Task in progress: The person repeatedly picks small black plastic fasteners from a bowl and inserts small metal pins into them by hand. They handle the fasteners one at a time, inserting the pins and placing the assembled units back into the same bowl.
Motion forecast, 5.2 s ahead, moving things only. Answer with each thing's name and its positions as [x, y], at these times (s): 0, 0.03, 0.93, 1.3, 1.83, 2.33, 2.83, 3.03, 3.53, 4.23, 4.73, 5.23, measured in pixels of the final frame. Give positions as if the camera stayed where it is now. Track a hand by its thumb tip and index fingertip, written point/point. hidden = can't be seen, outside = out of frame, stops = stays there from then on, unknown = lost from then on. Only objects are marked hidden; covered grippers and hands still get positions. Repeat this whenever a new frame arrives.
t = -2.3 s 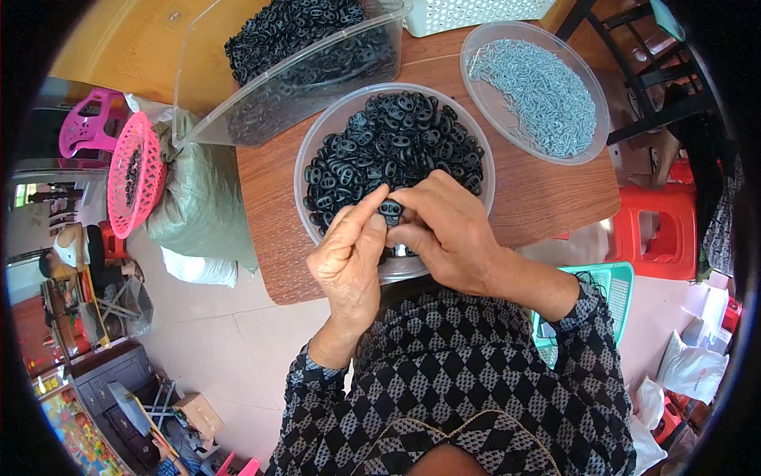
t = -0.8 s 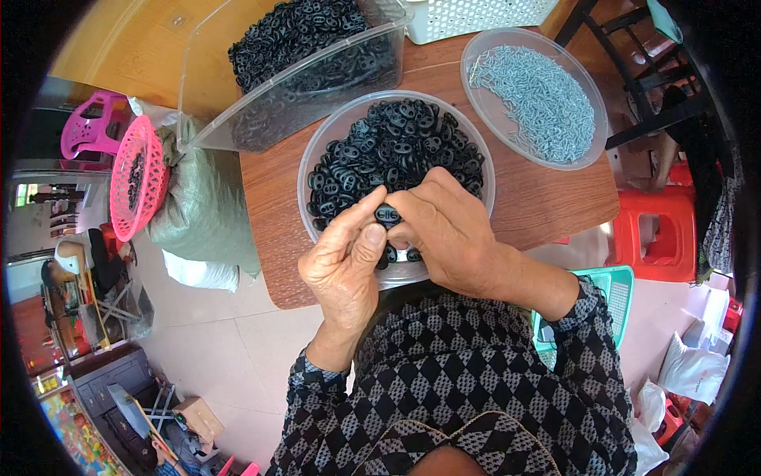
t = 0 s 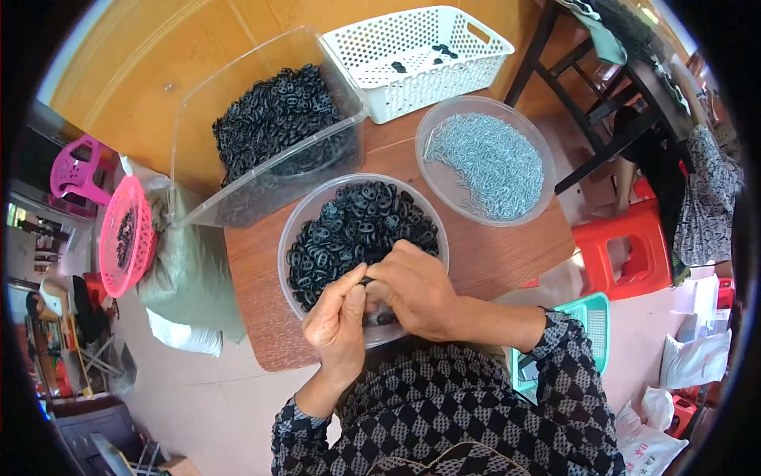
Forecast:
left hand: [353, 288]/[355, 268] [353, 286]/[354, 265] [382, 290]/[383, 284] [366, 294]/[365, 292] [373, 284]/[383, 270] [357, 242]/[347, 216] [358, 233]/[346, 213] [362, 239]/[351, 219] [380, 294]/[378, 283] [387, 295]/[392, 286] [375, 298]/[389, 292] [358, 308]/[371, 300]
right hand: [376, 293]/[379, 286] [376, 291]/[379, 286] [437, 103]/[438, 95] [441, 145]/[439, 132] [422, 181]/[421, 171] [372, 246]/[375, 237] [378, 239]/[381, 231] [384, 239]/[388, 234] [418, 224]/[420, 222] [425, 233]/[427, 228] [428, 236]/[426, 231] [432, 237]/[434, 232]

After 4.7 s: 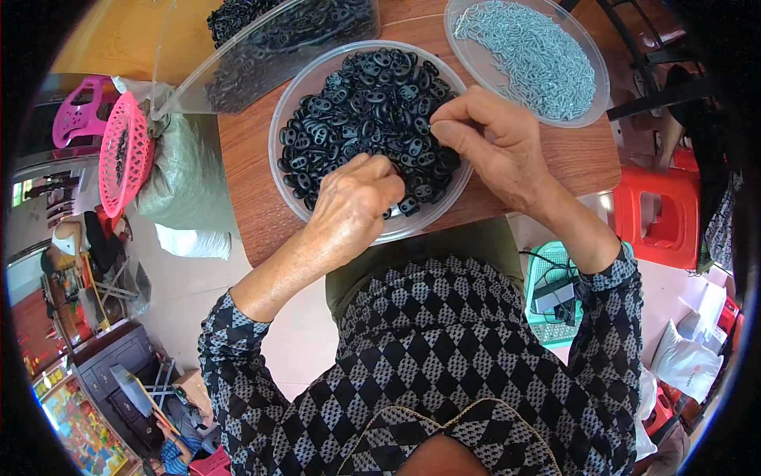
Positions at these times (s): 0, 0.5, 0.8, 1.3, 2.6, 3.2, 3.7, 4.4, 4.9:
small metal spring pin: hidden hidden hidden hidden hidden [345, 150] [345, 156] [337, 147] [331, 140]
black plastic fastener insert: hidden hidden hidden hidden [344, 141] [337, 147] [338, 156] [335, 161] [321, 141]
left hand: [375, 201]/[391, 196] [353, 211]/[368, 203] [377, 220]/[391, 215] [393, 242]/[400, 220] [340, 152]/[335, 132] [333, 145]/[339, 142] [331, 154]/[336, 150] [336, 163]/[340, 162] [314, 141]/[320, 135]
right hand: [442, 130]/[440, 124] [448, 132]/[451, 126] [451, 132]/[448, 127] [449, 136]/[452, 131] [364, 145]/[366, 149] [358, 148]/[360, 149] [358, 159]/[358, 156] [350, 166]/[361, 167] [363, 146]/[363, 136]

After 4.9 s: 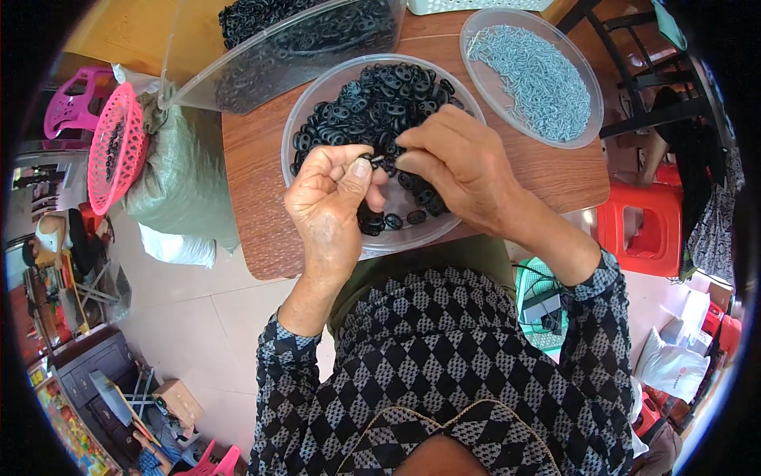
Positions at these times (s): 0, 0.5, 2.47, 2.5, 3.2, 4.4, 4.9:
small metal spring pin: [378, 159] [371, 177] [375, 179] [375, 178] [382, 179] hidden hidden
black plastic fastener insert: [369, 159] [361, 178] [366, 179] [366, 179] [381, 189] [381, 195] [384, 200]
black oval fastener shell: hidden hidden hidden hidden [385, 165] [386, 175] [388, 182]
left hand: [363, 158]/[368, 153] [355, 177]/[360, 171] [363, 179]/[366, 168] [364, 179]/[368, 166] [375, 186]/[367, 169] [370, 193]/[372, 177] [369, 199]/[375, 186]
right hand: [410, 169]/[412, 161] [420, 240]/[414, 230] [415, 178]/[409, 166] [412, 172]/[408, 161] [397, 155]/[394, 161] [400, 164]/[395, 160] [396, 184]/[383, 171]

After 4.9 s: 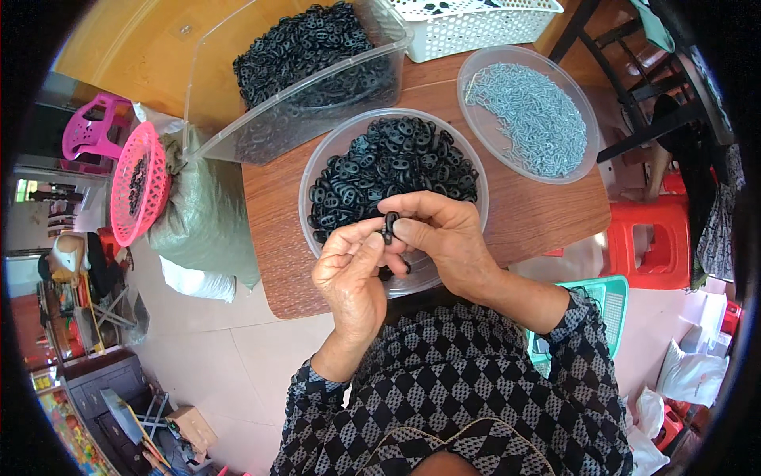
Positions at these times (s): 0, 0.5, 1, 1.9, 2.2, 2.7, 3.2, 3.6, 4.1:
left hand: [374, 236]/[379, 224] [374, 234]/[378, 222] [373, 233]/[370, 216] [378, 234]/[371, 215] [376, 235]/[367, 215] [377, 234]/[368, 212] [381, 231]/[372, 208] [377, 227]/[371, 202] [383, 234]/[375, 207]
right hand: [399, 222]/[387, 210] [403, 209]/[392, 208] [396, 205]/[390, 204] [395, 211]/[389, 209] [397, 213]/[390, 214] [398, 221]/[387, 219] [398, 222]/[391, 218] [396, 241]/[389, 216] [401, 243]/[397, 215]

